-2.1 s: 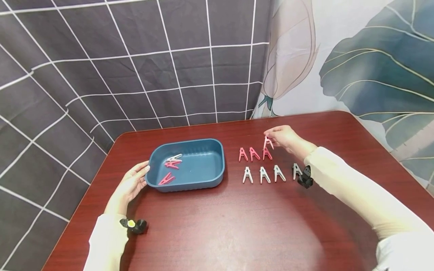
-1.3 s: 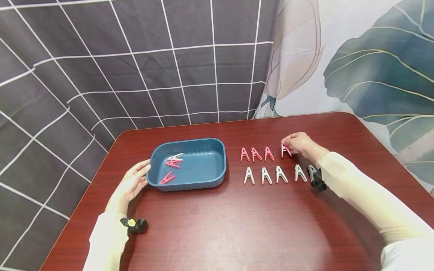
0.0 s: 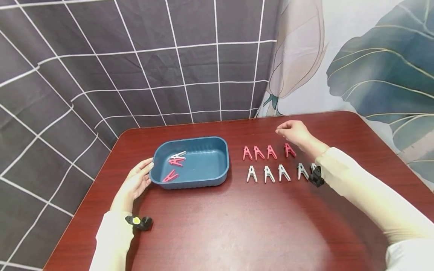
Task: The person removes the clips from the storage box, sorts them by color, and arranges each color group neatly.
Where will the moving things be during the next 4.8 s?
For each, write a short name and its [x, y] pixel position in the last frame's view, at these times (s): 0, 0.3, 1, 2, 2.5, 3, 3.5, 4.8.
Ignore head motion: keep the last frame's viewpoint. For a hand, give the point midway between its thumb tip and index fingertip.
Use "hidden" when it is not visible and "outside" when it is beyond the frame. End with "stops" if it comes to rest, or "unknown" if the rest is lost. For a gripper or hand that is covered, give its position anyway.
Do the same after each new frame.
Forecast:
pink clothes clip: [171, 176] [171, 176] [171, 176] [171, 176] [169, 179] [170, 178] [173, 178] [176, 166]
right hand: [280, 131] [260, 130] [204, 143] [176, 172] [174, 179] [177, 181] [181, 177] [181, 170]

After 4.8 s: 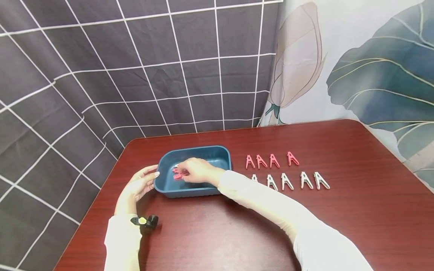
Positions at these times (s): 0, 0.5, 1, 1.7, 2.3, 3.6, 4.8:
pink clothes clip: [180, 174] [195, 167] [228, 155] [272, 135] [302, 141] [304, 156] hidden
right hand: [184, 177] [199, 169] [232, 158] [276, 136] [306, 142] [310, 151] [249, 129]

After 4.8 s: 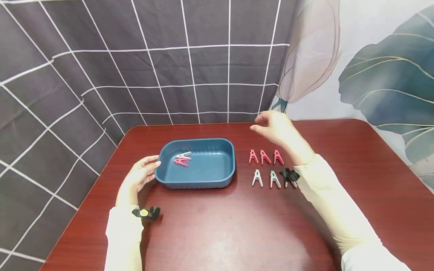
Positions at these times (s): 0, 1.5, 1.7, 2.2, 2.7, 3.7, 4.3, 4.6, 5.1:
pink clothes clip: [181, 162] [181, 162] [181, 162] [178, 161] [179, 162] [186, 166] [187, 159] [187, 149] [195, 135]
right hand: [257, 125] [180, 154] [181, 156] [181, 162] [184, 163] [191, 164] [191, 155] [192, 148] [200, 136]

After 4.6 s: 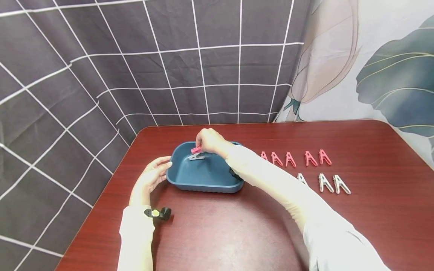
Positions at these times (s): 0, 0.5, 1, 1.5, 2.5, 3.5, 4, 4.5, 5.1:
pink clothes clip: [197, 151] [205, 137] [223, 131] [249, 129] [306, 136] hidden hidden [347, 159] [347, 159]
right hand: [202, 149] [210, 138] [227, 132] [252, 132] [310, 138] unknown

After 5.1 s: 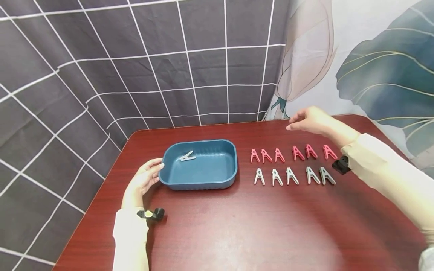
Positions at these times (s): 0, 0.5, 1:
right hand: [292, 125] [258, 124] [221, 128]

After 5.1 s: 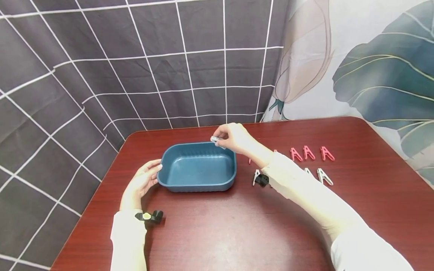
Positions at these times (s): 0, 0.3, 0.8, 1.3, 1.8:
white clothes clip: [217, 142] [238, 151] [271, 158] [303, 164] [330, 167]
right hand: [218, 141] [239, 150] [275, 157] [306, 163] [332, 167]

